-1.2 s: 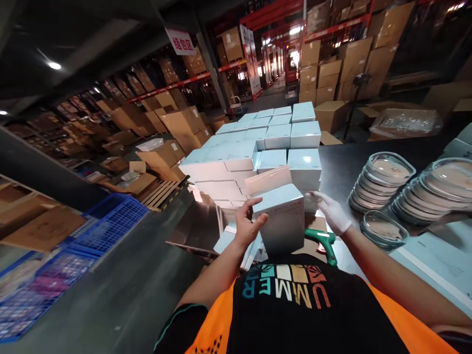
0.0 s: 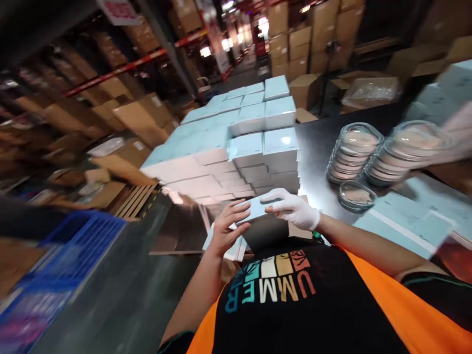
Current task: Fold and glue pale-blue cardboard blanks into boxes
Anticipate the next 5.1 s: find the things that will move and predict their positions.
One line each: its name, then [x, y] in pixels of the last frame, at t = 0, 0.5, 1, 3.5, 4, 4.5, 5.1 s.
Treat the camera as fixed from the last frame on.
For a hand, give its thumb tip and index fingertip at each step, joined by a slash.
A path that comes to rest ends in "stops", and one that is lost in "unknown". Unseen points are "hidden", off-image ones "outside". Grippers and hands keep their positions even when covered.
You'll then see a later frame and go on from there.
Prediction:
pale-blue cardboard box: [260, 220] [263, 209] [265, 203] [273, 211] [252, 210] [265, 213] [266, 212]
green glue gun: [316, 235] [316, 235] [316, 235] [316, 235] [316, 235] [300, 215] [312, 197]
clear lidded container with pale contents: [357, 196] [351, 195] [346, 194] hidden hidden hidden hidden

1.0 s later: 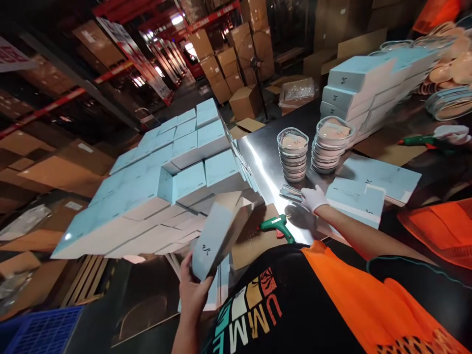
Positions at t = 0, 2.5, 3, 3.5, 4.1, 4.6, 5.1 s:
pale-blue cardboard box: [223, 232] [220, 256] [178, 271] [194, 272] [196, 270] [197, 273] [182, 279]
green glue gun: [277, 225] [277, 225] [277, 225] [249, 242] [258, 217] [258, 217] [247, 266]
left hand: [214, 265]/[195, 249] [214, 249]/[208, 235] [180, 261]/[179, 249] [212, 255]/[206, 243] [216, 257]/[210, 245] [210, 260]/[207, 247] [184, 260]/[188, 243]
right hand: [286, 187]/[287, 183] [267, 208]/[268, 205] [275, 225]/[276, 225] [244, 250]/[249, 244] [260, 227]/[266, 229] [260, 221]/[263, 224] [246, 207]/[245, 207]

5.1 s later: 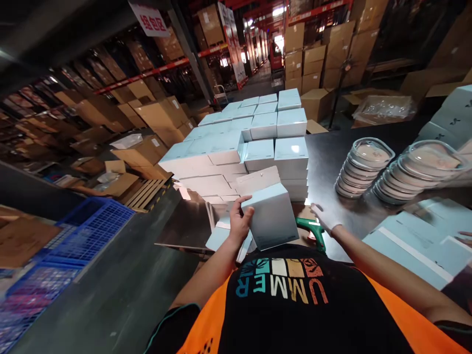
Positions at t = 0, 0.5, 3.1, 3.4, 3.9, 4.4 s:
pale-blue cardboard box: [271, 212] [277, 217] [261, 144] stops
pale-blue cardboard box: [220, 236] [220, 236] [270, 205] [281, 194] [285, 211] [283, 217]
left hand: [253, 207]/[251, 198] [264, 214]/[257, 204] [257, 214]/[260, 217] [278, 213]/[268, 197] [278, 220]/[270, 203] [270, 222]/[253, 193]
right hand: [305, 195]/[300, 195] [288, 204]/[285, 192] unknown

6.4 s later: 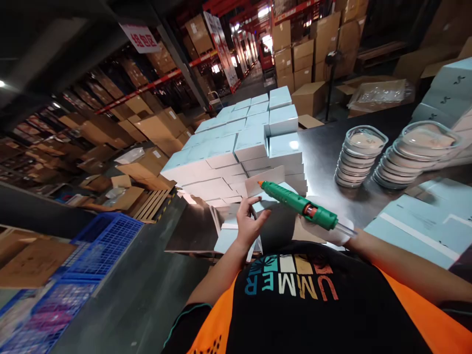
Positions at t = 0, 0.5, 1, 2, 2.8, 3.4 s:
green glue gun: hidden [324, 189] [322, 226] stops
left hand: [269, 208]/[260, 199] [265, 213]/[256, 204] [254, 212]/[248, 202] [269, 220]/[267, 203] [272, 226]/[272, 206] [267, 213]/[266, 198]

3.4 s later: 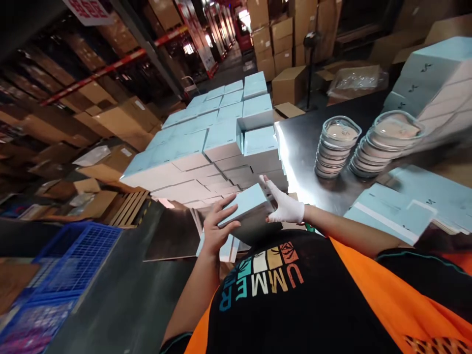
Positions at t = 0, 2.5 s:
pale-blue cardboard box: [252, 212] [257, 224]
clear lidded container with pale contents: [341, 131] [258, 222]
right hand: [262, 220]/[260, 175] [261, 222]/[259, 197]

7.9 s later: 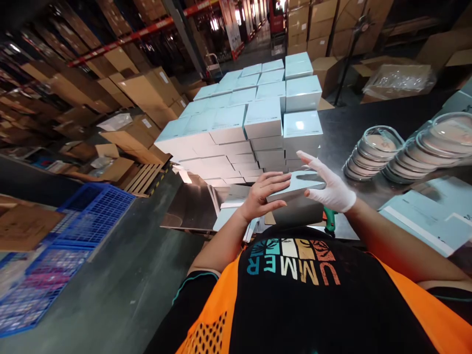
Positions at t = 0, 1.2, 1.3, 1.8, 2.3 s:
pale-blue cardboard box: [295, 197] [269, 177] [274, 186] [291, 206] [290, 208]
left hand: [286, 205]/[292, 181] [250, 193]/[236, 183] [252, 195]/[232, 182] [280, 190]/[280, 178] [280, 184]/[279, 179]
right hand: [301, 193]/[297, 160] [283, 187]/[288, 162] [290, 185]/[287, 162] [290, 191]/[284, 166] [287, 186]/[282, 170]

